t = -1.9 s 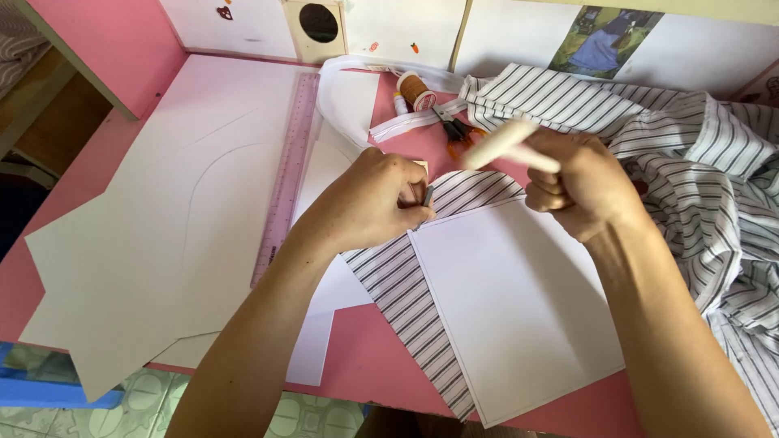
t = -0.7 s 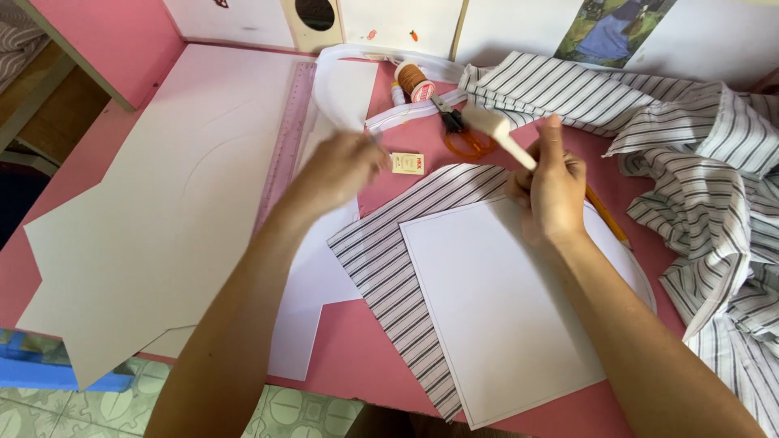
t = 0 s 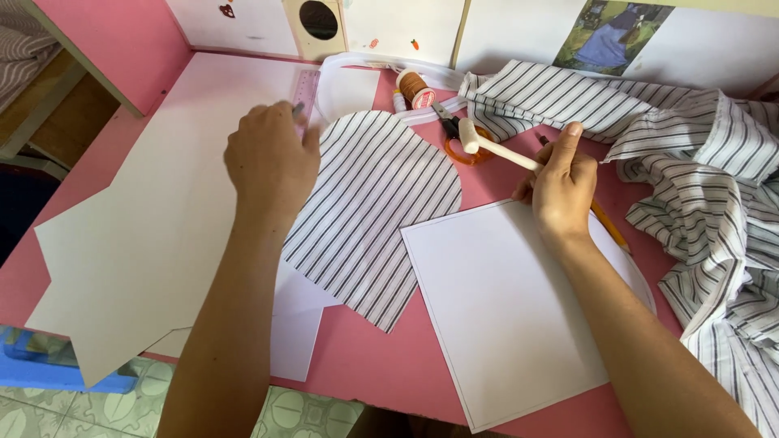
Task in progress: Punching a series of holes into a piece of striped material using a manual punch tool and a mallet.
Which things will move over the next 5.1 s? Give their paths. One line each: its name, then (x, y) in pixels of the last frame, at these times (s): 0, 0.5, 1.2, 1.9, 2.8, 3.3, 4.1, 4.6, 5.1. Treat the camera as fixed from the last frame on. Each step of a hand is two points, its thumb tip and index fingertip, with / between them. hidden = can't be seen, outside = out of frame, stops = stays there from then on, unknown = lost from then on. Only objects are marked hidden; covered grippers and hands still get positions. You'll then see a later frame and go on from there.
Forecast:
small wooden mallet: (504, 152) (498, 153) (496, 158) (493, 157) (492, 158) (574, 135) (523, 159) (497, 172) (511, 173)
slim metal punch: (298, 111) (409, 182) (403, 196) (398, 194) (401, 196) (405, 197) (421, 202) (421, 204) (409, 201)
left hand: (310, 124)/(295, 129) (410, 143)/(405, 188) (409, 200)/(414, 202) (404, 202)/(409, 204) (405, 204)/(410, 205) (409, 204)/(411, 206) (413, 214)/(398, 225) stops
right hand: (577, 127)/(530, 169) (572, 128)/(527, 172) (570, 125)/(527, 175) (568, 124)/(527, 173) (563, 124)/(525, 175) (537, 132)/(528, 189) (537, 132)/(526, 165) (535, 133)/(525, 180) (539, 130)/(519, 181)

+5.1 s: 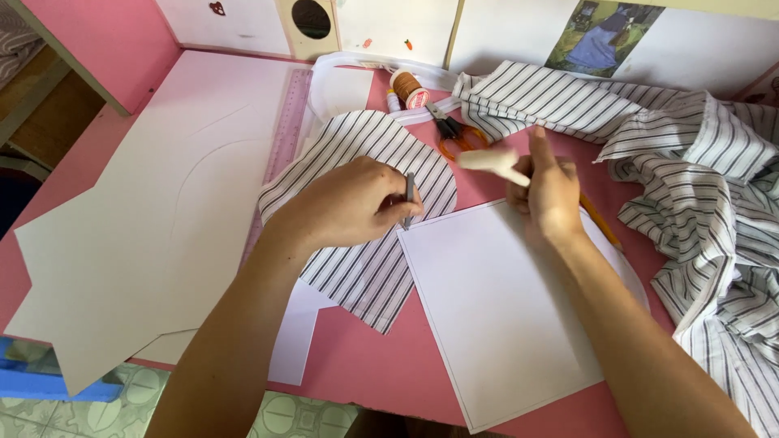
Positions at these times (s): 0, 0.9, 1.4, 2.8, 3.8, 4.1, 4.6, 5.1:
small wooden mallet: (509, 173) (513, 165) (530, 122) (476, 207) (489, 169) (502, 145) (485, 154) (486, 157)
slim metal punch: (409, 201) (404, 191) (404, 195) (408, 188) (416, 193) (416, 195) (402, 185) (398, 154)
left hand: (412, 212)/(401, 222) (414, 202)/(420, 206) (409, 208)/(416, 211) (418, 200)/(399, 208) (421, 207)/(393, 217) (420, 205)/(390, 219) (411, 194)/(410, 201) (411, 158)/(413, 160)
right hand: (537, 131)/(517, 181) (561, 121)/(528, 169) (573, 119)/(525, 159) (506, 215)/(502, 228) (531, 196)/(525, 176) (548, 176)/(547, 151) (518, 178)/(507, 177) (518, 179)/(506, 179)

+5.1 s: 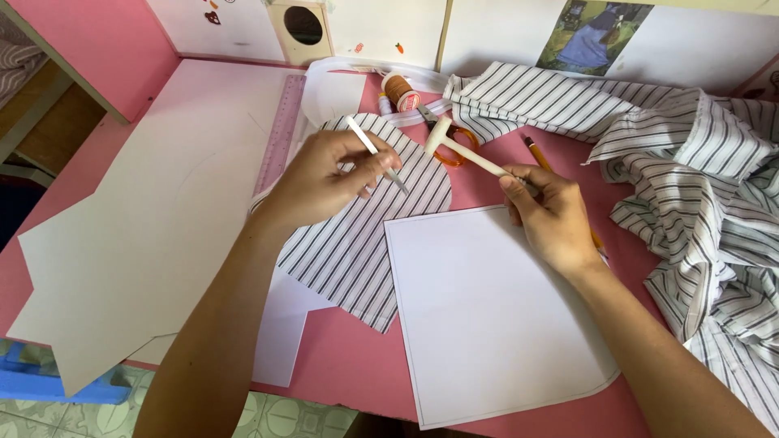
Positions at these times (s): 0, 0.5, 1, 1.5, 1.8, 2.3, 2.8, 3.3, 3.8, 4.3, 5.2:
small wooden mallet: (472, 157) (471, 159) (471, 160) (467, 161) (504, 125) (496, 145) (486, 144) (466, 166) (466, 170) stops
slim metal punch: (379, 156) (391, 190) (393, 193) (395, 194) (403, 197) (403, 198) (400, 196) (380, 165) (390, 184) (392, 188) (405, 194)
left hand: (390, 160)/(394, 162) (399, 201)/(408, 208) (401, 204)/(403, 210) (399, 207)/(399, 211) (413, 208)/(404, 218) (412, 211)/(385, 224) (410, 208)/(399, 221) (395, 173)/(396, 175) (399, 192)/(402, 194) (398, 201)/(405, 204) (415, 205)/(403, 213)
right hand: (504, 179)/(493, 179) (504, 177)/(493, 183) (505, 180)/(494, 184) (500, 181)/(491, 184) (543, 157)/(531, 146) (548, 174)/(543, 152) (523, 171)/(515, 155) (500, 180)/(493, 172) (497, 183)/(491, 177) (496, 185)/(490, 179) (510, 200)/(506, 173)

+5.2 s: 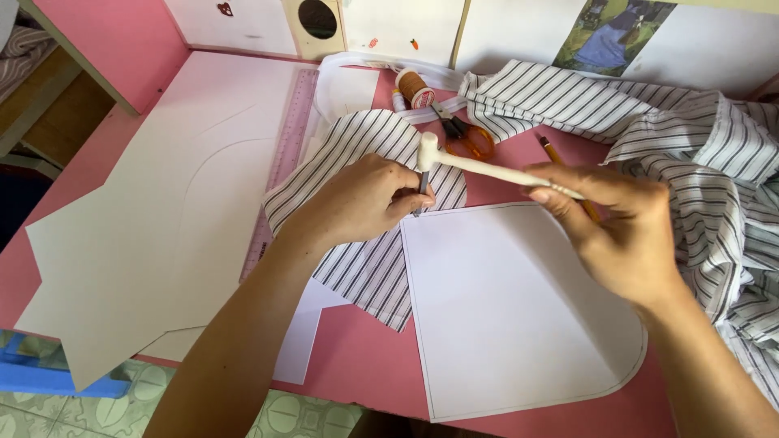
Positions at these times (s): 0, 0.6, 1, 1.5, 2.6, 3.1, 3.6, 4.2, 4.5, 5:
small wooden mallet: (491, 172) (509, 161) (512, 162) (512, 141) (505, 145) (502, 147) (463, 185) (512, 160) (518, 146) (503, 141)
right hand: (532, 199)/(530, 172) (553, 191)/(552, 159) (558, 194)/(556, 163) (537, 176)/(520, 185) (533, 178)/(519, 188) (530, 181)/(518, 189) (506, 204)/(498, 202) (574, 196)/(568, 179) (568, 194)/(563, 174) (539, 174)/(524, 176)

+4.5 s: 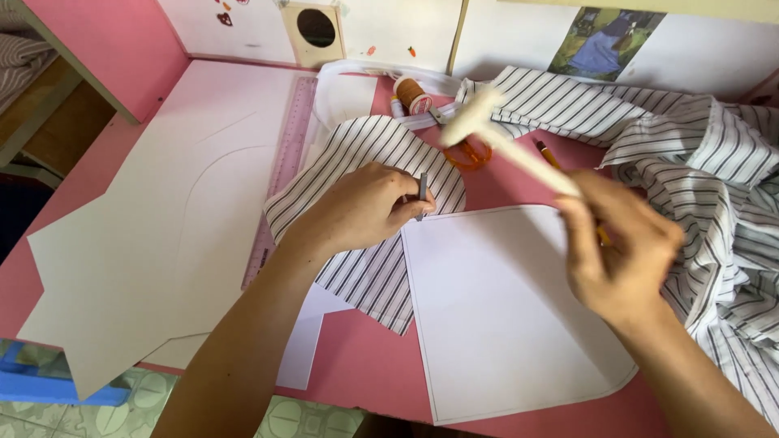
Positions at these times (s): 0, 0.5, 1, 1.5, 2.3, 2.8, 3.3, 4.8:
small wooden mallet: (516, 152) (501, 146) (500, 147) (494, 154) (492, 155) (492, 156) (492, 155) (516, 155)
left hand: (431, 207)/(418, 218) (424, 213)/(421, 216) (424, 197)/(429, 198) (423, 205)/(429, 209) (423, 205)/(432, 209) (422, 203)/(429, 205) (422, 204)/(428, 208) (435, 204)/(426, 214)
right hand: (565, 198)/(560, 179) (536, 179)/(522, 180) (533, 177)/(518, 185) (529, 181)/(514, 188) (525, 180)/(511, 189) (526, 180)/(510, 189) (525, 180)/(510, 191) (567, 184)/(558, 166)

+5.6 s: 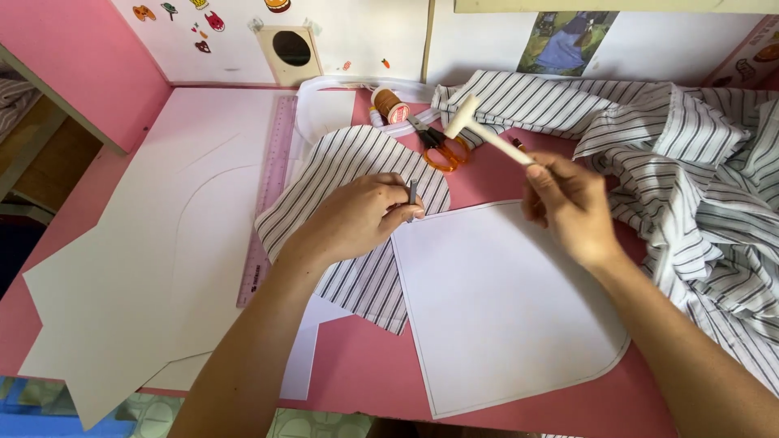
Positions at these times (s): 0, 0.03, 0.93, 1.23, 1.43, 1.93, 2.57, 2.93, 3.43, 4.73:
small wooden mallet: (493, 140) (490, 143) (476, 160) (474, 160) (475, 160) (516, 114) (481, 162) (492, 143) (480, 155) (473, 162)
slim metal punch: (411, 201) (411, 201) (400, 189) (401, 193) (404, 194) (412, 196) (410, 197) (410, 196) (386, 165) (413, 196)
left hand: (413, 211)/(405, 218) (414, 210)/(406, 217) (414, 197)/(418, 200) (414, 200)/(420, 202) (415, 202)/(421, 203) (422, 208)/(419, 214) (422, 209)/(418, 215) (421, 208)/(417, 214) (401, 173)/(408, 171) (421, 206)/(422, 211)
right hand: (531, 170)/(515, 165) (526, 173)/(511, 169) (511, 178)/(496, 180) (509, 177)/(495, 179) (509, 177)/(495, 179) (555, 154)/(547, 139) (536, 184)/(528, 166) (530, 170)/(516, 162) (513, 174)/(501, 185) (513, 180)/(500, 179)

